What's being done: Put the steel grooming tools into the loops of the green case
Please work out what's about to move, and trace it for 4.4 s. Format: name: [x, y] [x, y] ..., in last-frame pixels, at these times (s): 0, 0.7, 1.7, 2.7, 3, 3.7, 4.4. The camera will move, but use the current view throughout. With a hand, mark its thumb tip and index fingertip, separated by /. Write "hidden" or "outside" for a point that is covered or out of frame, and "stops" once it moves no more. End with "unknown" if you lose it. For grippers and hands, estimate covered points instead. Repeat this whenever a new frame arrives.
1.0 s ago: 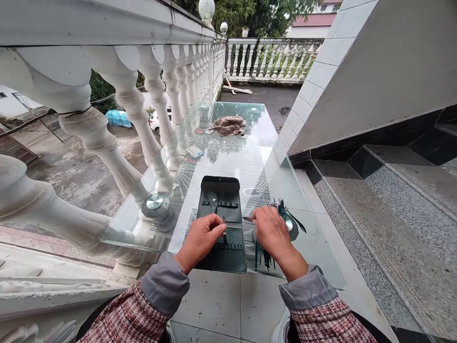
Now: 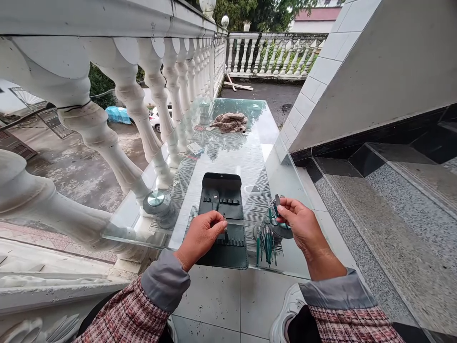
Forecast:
green tool with flat steel tip: [226, 234] [226, 233] [208, 225] [200, 234] hidden hidden hidden
slim green grooming blade: [278, 202] [304, 201] [280, 208] [232, 231] [231, 229] [228, 232] [274, 207]
left hand: [225, 222]/[223, 230] [225, 222]/[222, 229] [207, 216]/[205, 220] [201, 227]/[203, 229] [201, 232]/[201, 234] stops
right hand: [275, 207]/[277, 202] [301, 202]/[309, 190] [278, 210]/[281, 204] [231, 225]/[232, 218] [230, 224]/[231, 218] [231, 221]/[233, 219] [276, 207]/[276, 204]

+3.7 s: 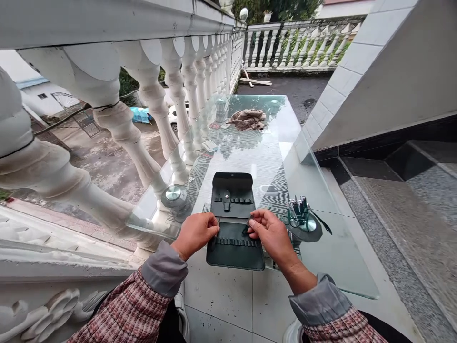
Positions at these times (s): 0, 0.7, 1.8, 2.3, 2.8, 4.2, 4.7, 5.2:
slim green grooming blade: [247, 229] [298, 207] hidden hidden hidden hidden hidden hidden
right hand: [251, 218]/[253, 216] [301, 207]/[300, 204] [243, 244]/[236, 237] [242, 245]/[236, 238] [243, 245]/[236, 236] [295, 221]/[290, 218] [300, 228]/[299, 233] [291, 234]/[285, 239]

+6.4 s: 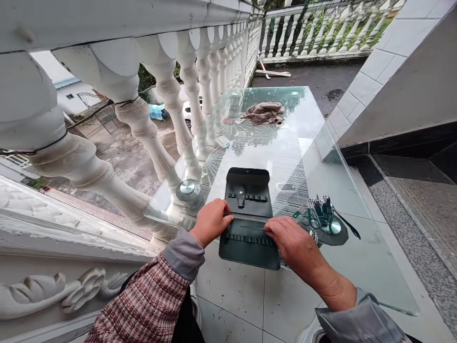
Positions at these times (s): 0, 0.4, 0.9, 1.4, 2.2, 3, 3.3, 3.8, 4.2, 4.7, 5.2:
green tool with flat steel tip: [224, 225] [222, 223] [219, 219] [219, 220] [220, 218] [221, 216] [221, 215] [234, 216] [233, 225] [230, 228] [228, 232]
slim green grooming blade: hidden hidden [233, 226] [232, 226] [226, 231] [223, 239] [223, 239] [224, 244] stops
left hand: [230, 217]/[229, 216] [231, 213]/[231, 212] [223, 199]/[219, 200] [226, 204]/[220, 205] [224, 204]/[219, 205] [225, 202]/[218, 204] [225, 203]/[219, 205] [234, 214]/[233, 213] [226, 223]/[228, 209] [224, 228]/[226, 214] [221, 230]/[226, 218]
right hand: [271, 230]/[265, 233] [259, 230]/[250, 230] [249, 218]/[240, 221] [240, 214]/[232, 218] [238, 222]/[229, 210] [235, 225]/[224, 220] [235, 223]/[227, 216] [238, 224]/[236, 209] [237, 213]/[242, 204] [234, 214]/[234, 209] [231, 213]/[229, 210]

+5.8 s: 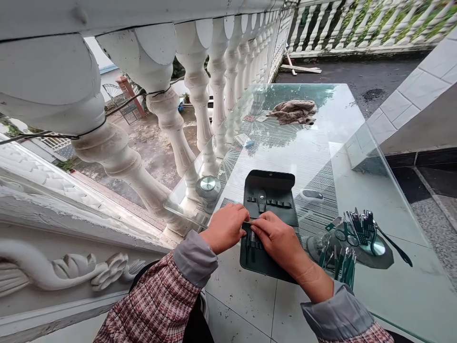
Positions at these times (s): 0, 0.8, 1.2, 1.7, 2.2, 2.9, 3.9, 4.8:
green-handled steel pick: hidden hidden hidden hidden hidden [361, 256] [285, 229] [259, 231]
left hand: [243, 231]/[247, 224] [256, 213]/[258, 216] [266, 214]/[267, 218] [267, 215]/[268, 218] [268, 216]/[269, 218] [267, 216]/[269, 218] [257, 212]/[258, 215] [246, 221]/[245, 218]
right hand: [255, 225]/[249, 228] [361, 235]/[354, 228] [358, 254]/[359, 261] [344, 258]/[364, 269] [364, 262]/[364, 265] [368, 262]/[362, 260] [286, 227]/[286, 210] [262, 218]/[258, 212]

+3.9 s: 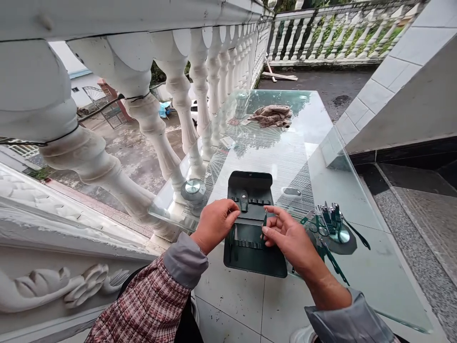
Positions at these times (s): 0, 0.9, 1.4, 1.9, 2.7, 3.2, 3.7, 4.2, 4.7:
green-handled steel pick: [264, 227] [241, 230] [239, 237] [240, 242] stops
left hand: [237, 212]/[238, 215] [229, 222]/[228, 219] [229, 222]/[228, 218] [228, 222]/[228, 218] [229, 218]/[228, 217] [231, 217]/[228, 216] stops
right hand: [262, 224]/[263, 209] [243, 218]/[240, 212] [239, 223]/[236, 228] [242, 227]/[236, 231] [303, 240]/[310, 248] [306, 245]/[314, 248] [311, 242]/[311, 246] [303, 239]/[311, 244] [295, 235]/[295, 242]

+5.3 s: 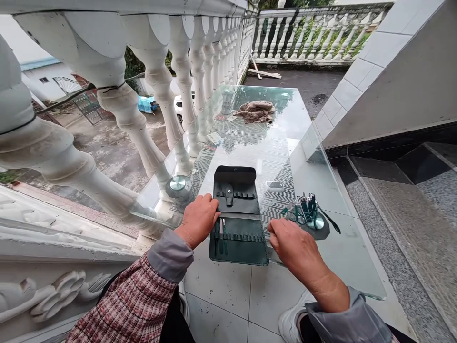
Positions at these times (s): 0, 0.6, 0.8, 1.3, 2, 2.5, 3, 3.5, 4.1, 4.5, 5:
thin green-handled steel tool: hidden [239, 225] [231, 225] [230, 228] [225, 239] stops
long green grooming tool: [305, 250] [305, 250] [305, 250] [305, 250] [305, 250] [305, 250] [305, 250] [303, 246] [299, 241] stops
right hand: [276, 232]/[271, 234] [242, 215]/[241, 211] [234, 210]/[233, 206] [230, 212]/[226, 212] [227, 226]/[221, 222] [236, 227]/[228, 212] [305, 231]/[308, 239] [301, 232]/[301, 234] [302, 230]/[300, 234] [302, 229]/[300, 235] [299, 228]/[300, 235]

